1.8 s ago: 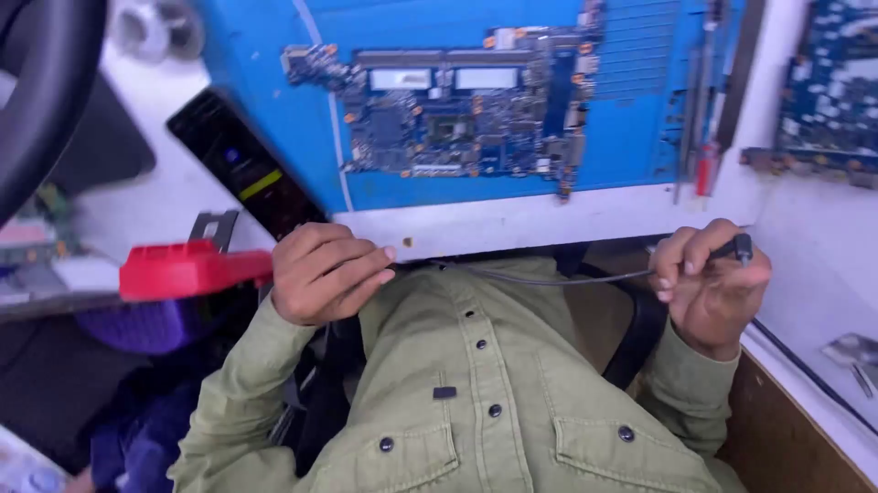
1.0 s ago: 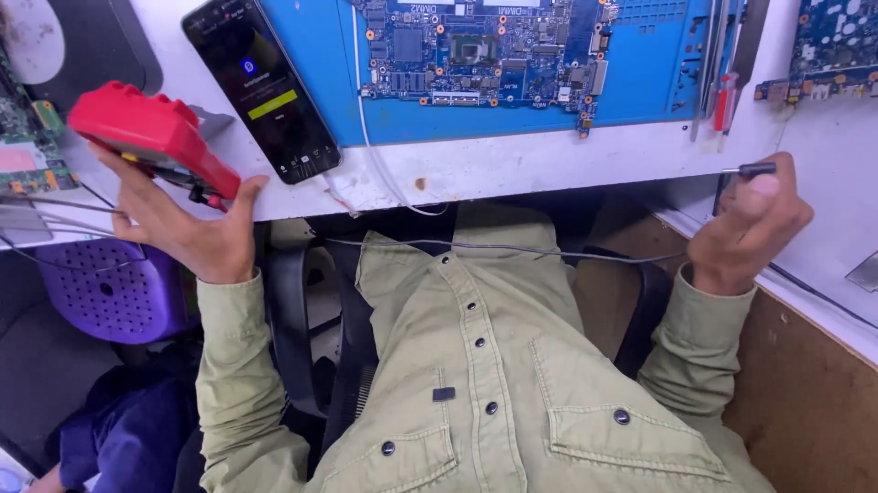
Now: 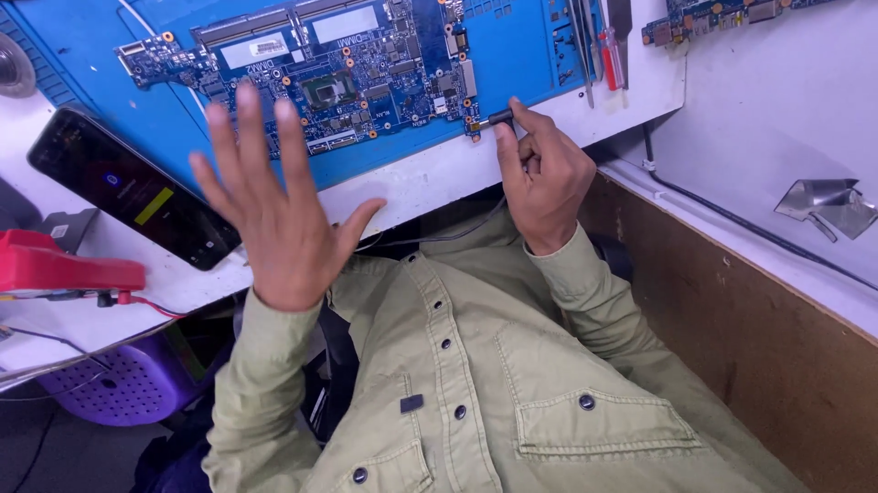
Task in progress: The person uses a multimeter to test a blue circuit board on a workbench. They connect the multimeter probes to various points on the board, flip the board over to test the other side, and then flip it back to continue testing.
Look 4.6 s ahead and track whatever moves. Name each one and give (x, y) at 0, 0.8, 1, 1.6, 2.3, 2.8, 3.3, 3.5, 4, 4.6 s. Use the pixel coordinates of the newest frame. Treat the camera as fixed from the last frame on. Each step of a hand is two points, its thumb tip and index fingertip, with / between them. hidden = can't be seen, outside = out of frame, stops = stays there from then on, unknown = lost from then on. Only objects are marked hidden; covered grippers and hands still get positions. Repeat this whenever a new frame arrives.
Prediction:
blue circuit board: (333, 78) (367, 75) (378, 79) (408, 113) (449, 225) (429, 118) (392, 105) (374, 118) stops
black power cable with plug: (502, 118) (519, 124) (525, 127) (557, 172) (581, 270) (582, 150) (542, 145) (538, 144) (531, 135) (528, 137)
left hand: (396, 199)/(283, 113) (434, 126)/outside (443, 132)/outside (477, 170)/(391, 27) (476, 267)/(414, 170) (473, 152)/(368, 26) (406, 125)/(315, 16) (207, 28)/outside (215, 36)/(213, 31) (337, 114)/(335, 119)
right hand: (501, 127)/(514, 103) (520, 139)/(534, 121) (522, 141)/(540, 120) (551, 172)/(570, 160) (566, 274)/(546, 244) (568, 148)/(559, 180) (536, 144)/(549, 130) (533, 145)/(546, 129) (545, 138)/(550, 128) (549, 144)/(553, 132)

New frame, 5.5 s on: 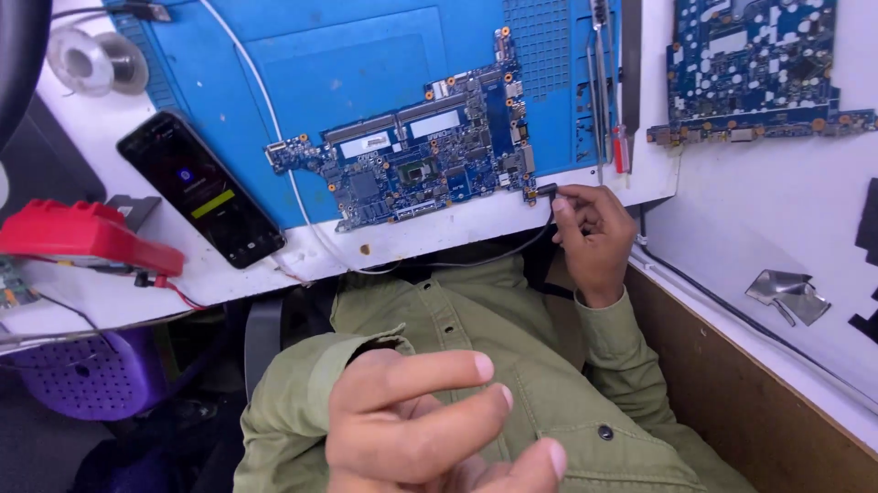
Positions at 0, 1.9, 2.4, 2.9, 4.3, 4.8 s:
left hand: (550, 442)/(562, 469) (474, 265)/(451, 249) (459, 267)/(442, 259) (416, 297)/(411, 287) (325, 331)/(313, 294) (226, 336)/(198, 324)

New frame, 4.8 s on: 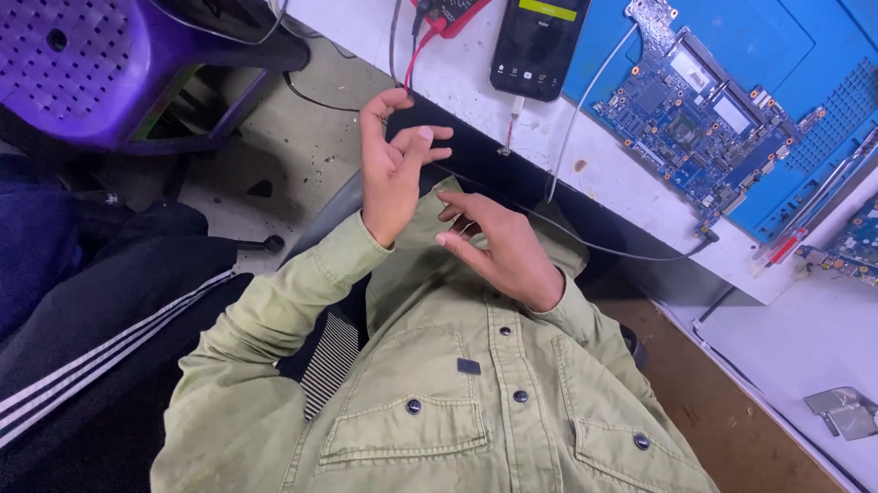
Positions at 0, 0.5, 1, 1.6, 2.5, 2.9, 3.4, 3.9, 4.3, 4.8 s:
red multimeter: (450, 11) (450, 11) (450, 11) (450, 11) (450, 11) (450, 11) (450, 11) (450, 11) (486, 3) (466, 5)
red multimeter probe with lead: (412, 66) (414, 66) (436, 91) (461, 151) (502, 232) (523, 234) (531, 211) (627, 262) (629, 255) (627, 238)
black multimeter probe with lead: hidden hidden hidden (458, 138) (489, 201) (508, 242) (509, 248) (598, 239) (643, 261) (642, 244)
left hand: (422, 130)/(401, 96) (428, 132)/(409, 103) (449, 137)/(442, 114) (451, 124)/(470, 132) (504, 264)/(531, 185) (471, 304)/(485, 330) (511, 422)/(456, 427) outside outside outside
right hand: (440, 235)/(440, 191) (436, 222)/(437, 181) (438, 222)/(441, 185) (460, 196)/(462, 214) (490, 288)/(485, 269) (475, 291)/(485, 188) (481, 240)/(479, 233) (701, 324)/(637, 297) (759, 270)/(634, 264) (759, 246)/(637, 247)

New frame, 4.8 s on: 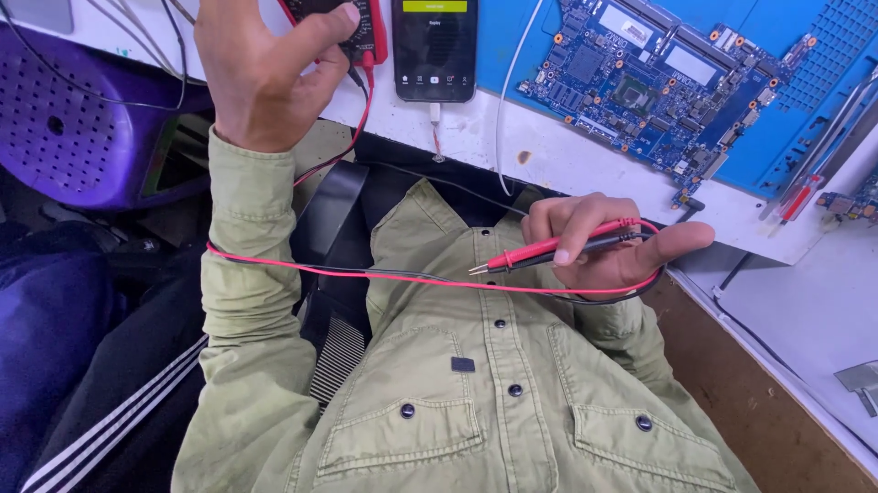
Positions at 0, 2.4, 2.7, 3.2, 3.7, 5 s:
red multimeter: (336, 27) (352, 34) (349, 33) outside stops
red multimeter probe with lead: (549, 248) (543, 226) (541, 230) (541, 238) (518, 255) (535, 143)
black multimeter probe with lead: (569, 251) (553, 235) (550, 239) (555, 246) hidden (738, 239)
left hand: (316, 16)/(344, 16) (332, 6)/(333, 21) (333, 2)/(330, 21) (349, 39)/outside (511, 256)/(522, 243) (541, 142)/(558, 141)
right hand: (702, 238)/(563, 256) (686, 219)/(560, 240) (683, 223)/(559, 242) (674, 226)/(555, 250) (529, 286)/(498, 274) (792, 240)/(807, 226)

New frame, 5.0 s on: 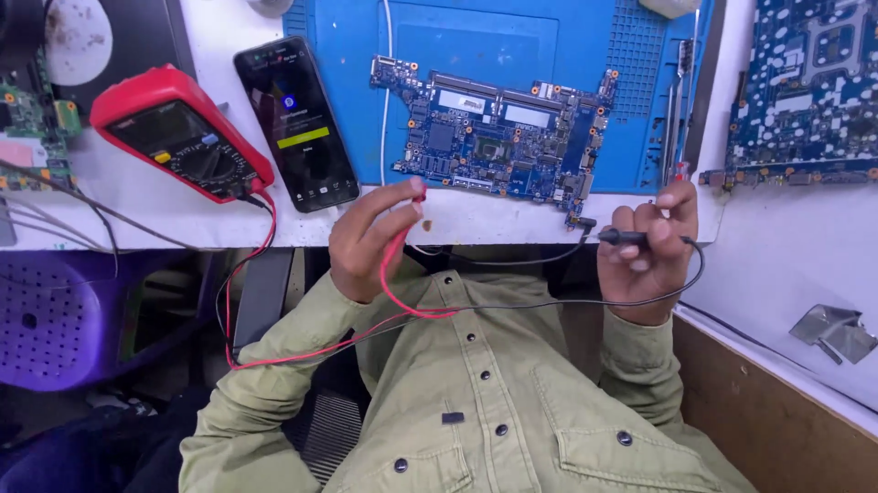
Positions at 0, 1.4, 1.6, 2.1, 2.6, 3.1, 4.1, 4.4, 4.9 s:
blue circuit board: (501, 140) (506, 120) (506, 117) (511, 116) (513, 117) (512, 114) (506, 131) stops
red multimeter probe with lead: (410, 212) (405, 147) (412, 156) (409, 159) (425, 176) (425, 174) (414, 190) stops
black multimeter probe with lead: (624, 237) (622, 149) (620, 142) (642, 118) (643, 113) (645, 107) (692, 136) (687, 139) (673, 104)
left hand: (415, 211)/(427, 205) (416, 127)/(422, 116) (416, 126)/(428, 119) (419, 133)/(428, 124) (437, 150)/(439, 144) (453, 161)/(451, 134) (460, 167)/(451, 135) (456, 169)/(448, 135) (455, 172)/(449, 140)
right hand: (662, 225)/(671, 209) (589, 184)/(609, 171) (586, 181)/(608, 167) (615, 158)/(638, 144) (615, 148)/(637, 130) (632, 136)/(642, 125) (684, 136)/(645, 146) (684, 139)/(662, 124) (639, 93)/(629, 88)

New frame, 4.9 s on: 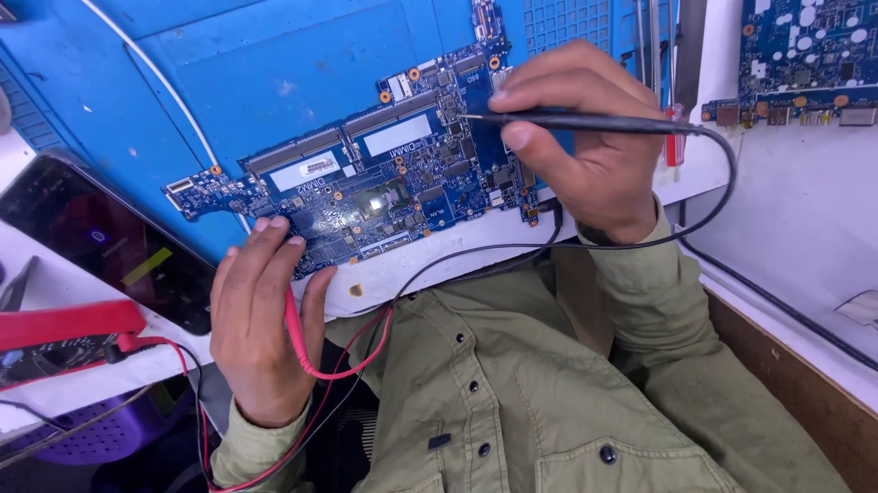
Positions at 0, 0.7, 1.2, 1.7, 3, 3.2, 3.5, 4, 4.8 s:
red multimeter: (63, 342) (63, 342) (63, 342) (63, 342) (63, 342) (63, 342) (63, 342) (63, 342) outside
red multimeter probe with lead: (292, 318) (295, 320) (296, 320) (309, 323) (300, 318) (292, 307) stops
black multimeter probe with lead: (576, 122) (514, 87) (514, 90) (505, 84) (513, 75) (506, 71) (504, 68) (519, 78) (513, 82)
left hand: (330, 271)/(299, 247) (334, 266)/(302, 244) (335, 267)/(305, 244) (324, 275)/(301, 243) (314, 291)/(277, 250) (322, 314)/(250, 294) (321, 357)/(266, 360) outside outside
right hand: (515, 126)/(506, 105) (448, 106)/(444, 78) (446, 106)/(442, 77) (446, 93)/(455, 73) (455, 87)/(470, 71) (465, 79)/(475, 65) (462, 76)/(472, 59) (458, 87)/(472, 67) (454, 101)/(458, 70)

